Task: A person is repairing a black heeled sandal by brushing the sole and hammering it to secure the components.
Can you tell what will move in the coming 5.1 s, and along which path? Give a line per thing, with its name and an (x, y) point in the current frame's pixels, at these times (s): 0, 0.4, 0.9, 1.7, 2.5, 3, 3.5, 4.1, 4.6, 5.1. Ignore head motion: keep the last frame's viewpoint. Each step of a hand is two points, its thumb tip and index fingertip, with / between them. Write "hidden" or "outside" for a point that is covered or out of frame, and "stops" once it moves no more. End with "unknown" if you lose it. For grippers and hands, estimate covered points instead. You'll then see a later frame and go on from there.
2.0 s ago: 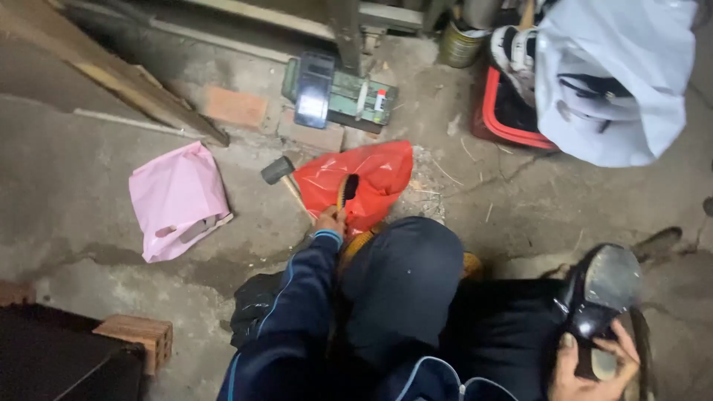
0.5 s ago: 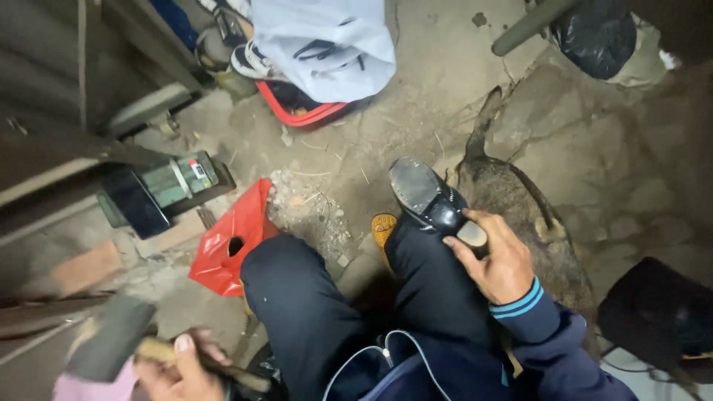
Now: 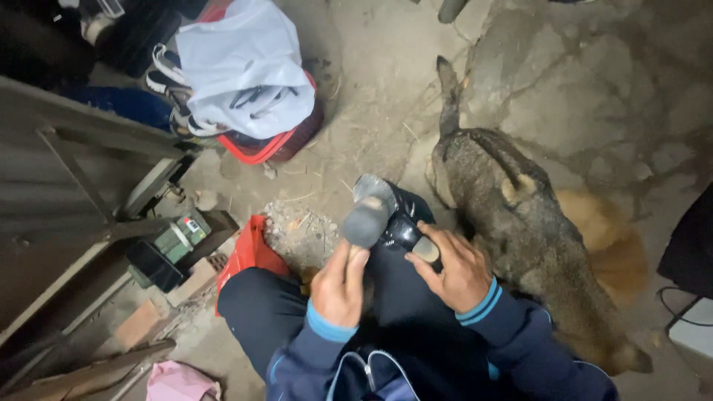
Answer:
black heeled sandal: (401, 228) (400, 226) (417, 234) (383, 231) (352, 203) (349, 209) (349, 211) (348, 205) (382, 197) (386, 199)
rubber mallet with wooden handle: (363, 232) (298, 253) (309, 220) (302, 190) (376, 225) (389, 210) (381, 216) (361, 238) (364, 250) (369, 250)
left hand: (360, 256)/(359, 241) (312, 272)/(329, 293) (313, 242)/(323, 230) (304, 214)/(314, 207) (365, 249)/(361, 218) (377, 234)/(366, 209) (370, 240)/(361, 221) (361, 264)/(347, 242) (370, 272)/(357, 248) (370, 272)/(364, 252)
right hand: (408, 258)/(419, 225) (417, 261)/(426, 227) (446, 261)/(444, 227) (411, 256)/(406, 224) (395, 253)/(405, 223) (397, 248)/(413, 231) (399, 256)/(415, 238) (395, 246)/(408, 217) (412, 247)/(426, 222) (409, 248)/(431, 231)

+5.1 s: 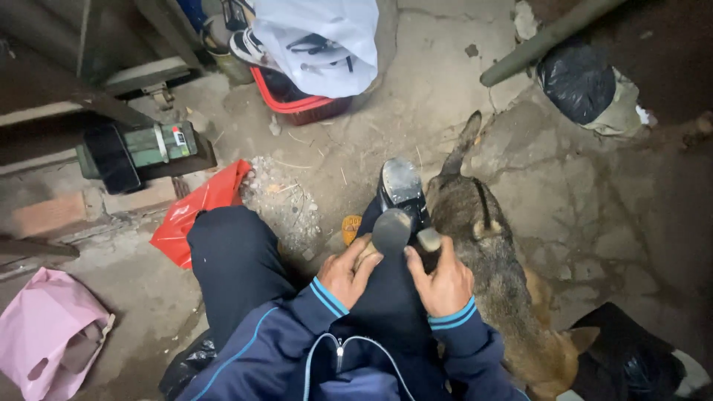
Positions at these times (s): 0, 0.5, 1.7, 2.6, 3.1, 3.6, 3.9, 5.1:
black heeled sandal: (405, 200) (416, 207) (416, 237) (417, 252) (390, 205) (409, 227) (390, 212) (373, 216)
rubber mallet with wooden handle: (387, 236) (394, 232) (372, 218) (393, 230) (398, 232) (390, 243) (378, 233) (408, 267)
left hand: (373, 257)/(372, 237) (384, 253)/(380, 234) (368, 239)/(360, 251) (388, 249)/(383, 247) (394, 247)/(384, 249) (383, 265)/(381, 259) (369, 259)/(371, 256) (394, 282)/(399, 265)
right hand: (409, 251)/(431, 245) (412, 253)/(431, 221) (418, 282)/(434, 244) (468, 288)/(453, 275) (398, 261)/(424, 226) (400, 292)/(440, 252) (391, 249)/(416, 220) (405, 247)/(406, 227)

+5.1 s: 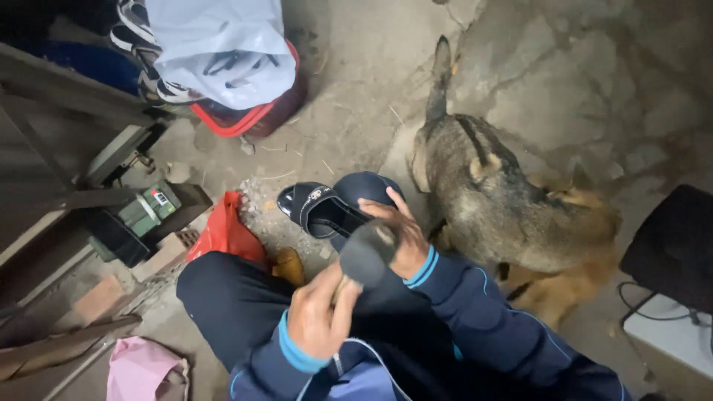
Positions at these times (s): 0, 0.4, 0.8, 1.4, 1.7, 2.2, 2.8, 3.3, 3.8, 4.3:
black heeled sandal: (325, 214) (339, 208) (322, 198) (376, 225) (338, 206) (389, 226) (405, 226) (407, 226) (398, 215) (377, 190)
rubber mallet with wooden handle: (365, 258) (316, 239) (335, 224) (333, 226) (357, 224) (324, 202) (345, 194) (321, 196) (302, 209) (315, 223)
left hand: (352, 280)/(358, 258) (318, 267)/(320, 277) (330, 256)/(327, 265) (326, 259)/(330, 254) (348, 254)/(343, 261) (323, 223)/(318, 232) (342, 217)/(327, 221) (323, 217)/(318, 232) (311, 234)/(317, 246) (323, 237)/(322, 259)
right hand: (370, 232)/(365, 211) (365, 235)/(364, 206) (372, 235)/(375, 204) (373, 250)/(380, 208) (379, 254)/(388, 209) (400, 258)/(407, 213) (418, 265)/(432, 225) (428, 259)/(441, 218) (413, 249)/(430, 211) (396, 217)/(412, 184)

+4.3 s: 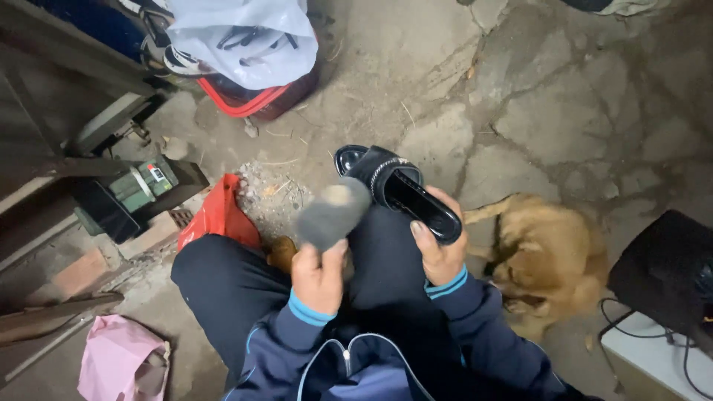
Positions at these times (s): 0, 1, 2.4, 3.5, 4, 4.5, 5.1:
black heeled sandal: (398, 190) (377, 191) (345, 194) (347, 187) (351, 188) (388, 225) (364, 200)
rubber mallet with wooden handle: (332, 218) (330, 217) (347, 249) (340, 224) (357, 216) (318, 233) (378, 239)
left hand: (340, 234)/(336, 256) (333, 245)/(324, 258) (347, 276)/(343, 276) (341, 252)/(339, 269) (357, 246)/(351, 258) (325, 264)/(322, 284) (373, 265)/(366, 256)
right hand: (415, 220)/(433, 188) (380, 237)/(400, 186) (366, 226)/(373, 212) (367, 227)/(372, 213) (369, 230)/(376, 203) (384, 248)/(396, 225) (390, 245)/(397, 217)

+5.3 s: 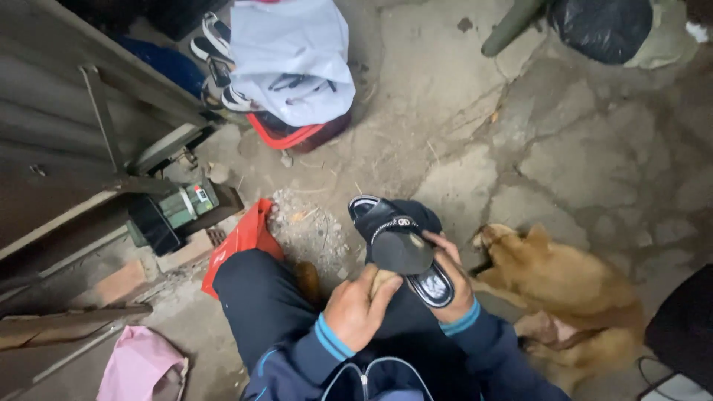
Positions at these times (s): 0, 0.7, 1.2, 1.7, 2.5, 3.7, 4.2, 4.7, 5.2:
black heeled sandal: (393, 234) (425, 262) (437, 258) (436, 256) (407, 225) (383, 228) (336, 236) (329, 238) (366, 233)
rubber mallet with wooden handle: (398, 257) (377, 216) (377, 207) (328, 218) (345, 253) (377, 267) (291, 264) (275, 272) (343, 289)
left hand: (396, 282)/(379, 288) (375, 239)/(358, 246) (377, 231)/(356, 233) (339, 242)/(344, 237) (352, 273)/(357, 305) (384, 282)/(371, 295) (331, 284)/(320, 264) (317, 301)/(313, 273) (356, 324)/(341, 298)
right hand: (408, 276)/(419, 252) (421, 281)/(433, 263) (434, 289)/(454, 281) (434, 288)/(439, 284) (410, 249)/(430, 242) (401, 253)/(410, 247) (350, 286)/(345, 270) unknown

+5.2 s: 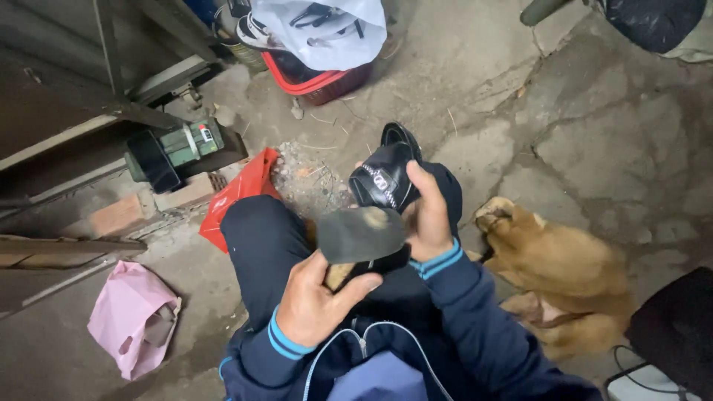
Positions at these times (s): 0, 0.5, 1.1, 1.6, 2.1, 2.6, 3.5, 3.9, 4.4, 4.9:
black heeled sandal: (388, 184) (355, 217) (353, 210) (345, 217) (328, 217) (332, 238) (337, 210) (330, 216) (339, 224) (340, 223)
rubber mallet with wooden handle: (358, 239) (322, 242) (328, 257) (301, 261) (281, 243) (282, 242) (316, 236) (301, 202) (310, 211) (310, 190)
left hand: (368, 275)/(355, 248) (321, 274)/(319, 292) (325, 280)/(326, 299) (304, 284)/(312, 288) (282, 265)/(277, 242) (280, 261)/(284, 245) (309, 248)/(304, 228) (303, 216)/(301, 197) (297, 203)/(291, 184) (309, 204)/(300, 178)
right hand: (412, 164)/(366, 164) (382, 176)/(335, 188) (376, 170)/(336, 191) (338, 197)/(341, 183) (329, 202)/(338, 204) (316, 209)/(317, 174) (353, 181)/(329, 180) (345, 155)/(325, 142) (347, 159)/(332, 136) (352, 166)/(337, 139)

